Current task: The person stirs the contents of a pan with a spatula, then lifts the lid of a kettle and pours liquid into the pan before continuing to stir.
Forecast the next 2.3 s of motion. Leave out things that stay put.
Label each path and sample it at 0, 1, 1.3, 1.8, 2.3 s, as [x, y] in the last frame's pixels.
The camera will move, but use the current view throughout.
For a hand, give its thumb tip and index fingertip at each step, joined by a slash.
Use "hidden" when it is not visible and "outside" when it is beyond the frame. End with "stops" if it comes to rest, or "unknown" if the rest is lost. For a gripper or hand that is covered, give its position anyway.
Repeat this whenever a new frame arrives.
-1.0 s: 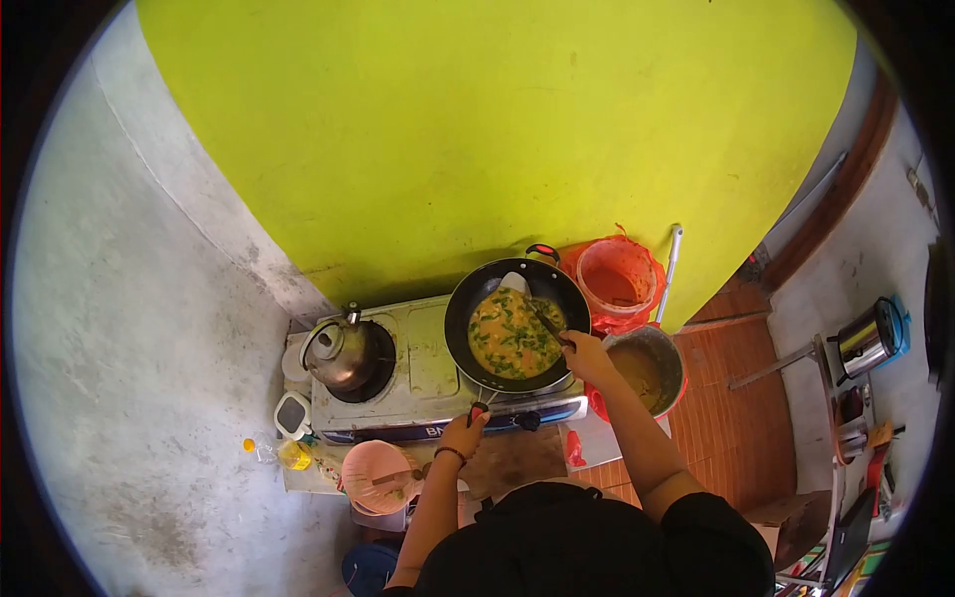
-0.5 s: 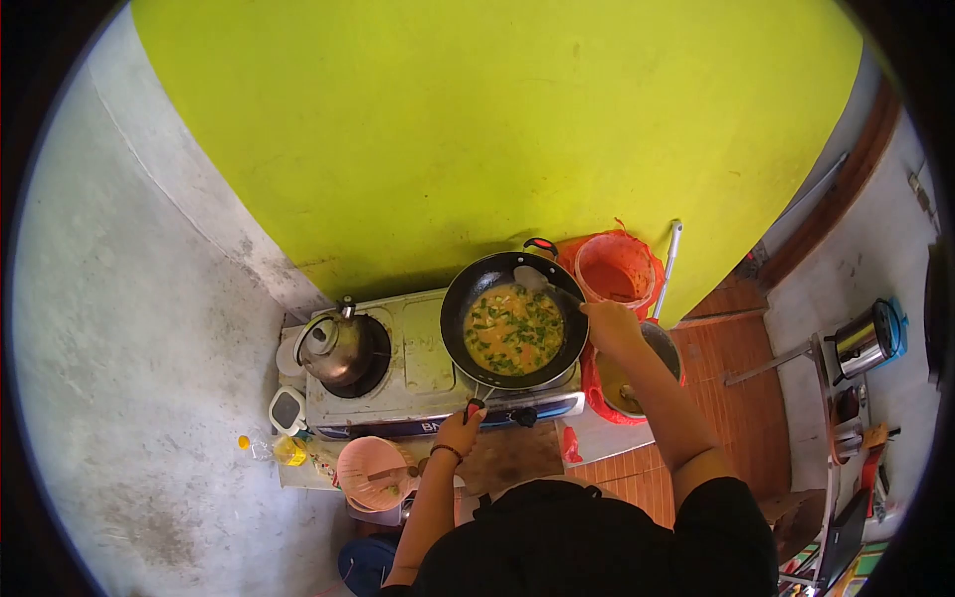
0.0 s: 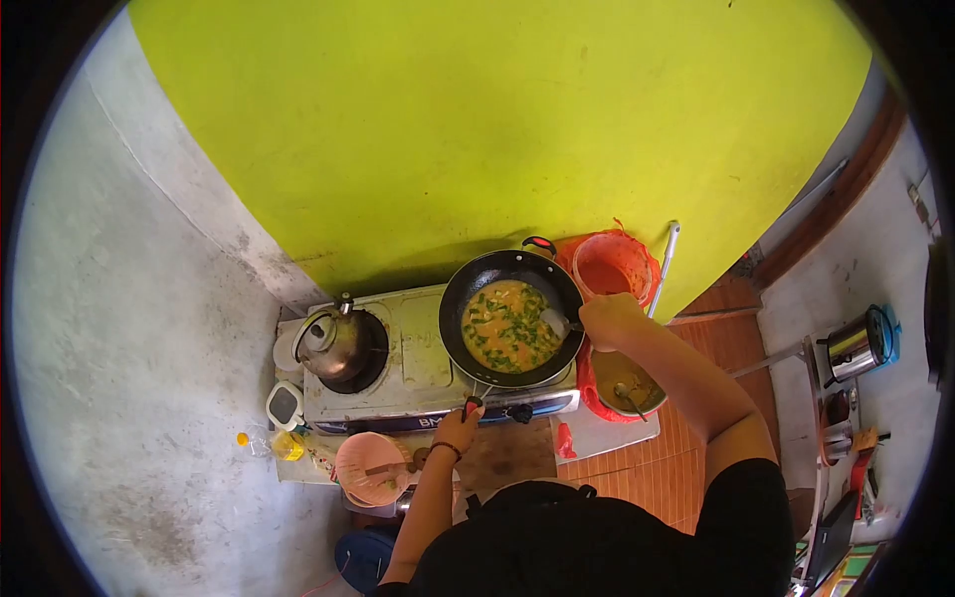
metal spatula with dark handle: [569, 324] [559, 345] [531, 355] [518, 343] [554, 336]
right hand: [602, 334]/[600, 330] [596, 344]/[597, 342] [565, 367]/[557, 360] [563, 368]/[557, 359] [577, 381]/[579, 362]

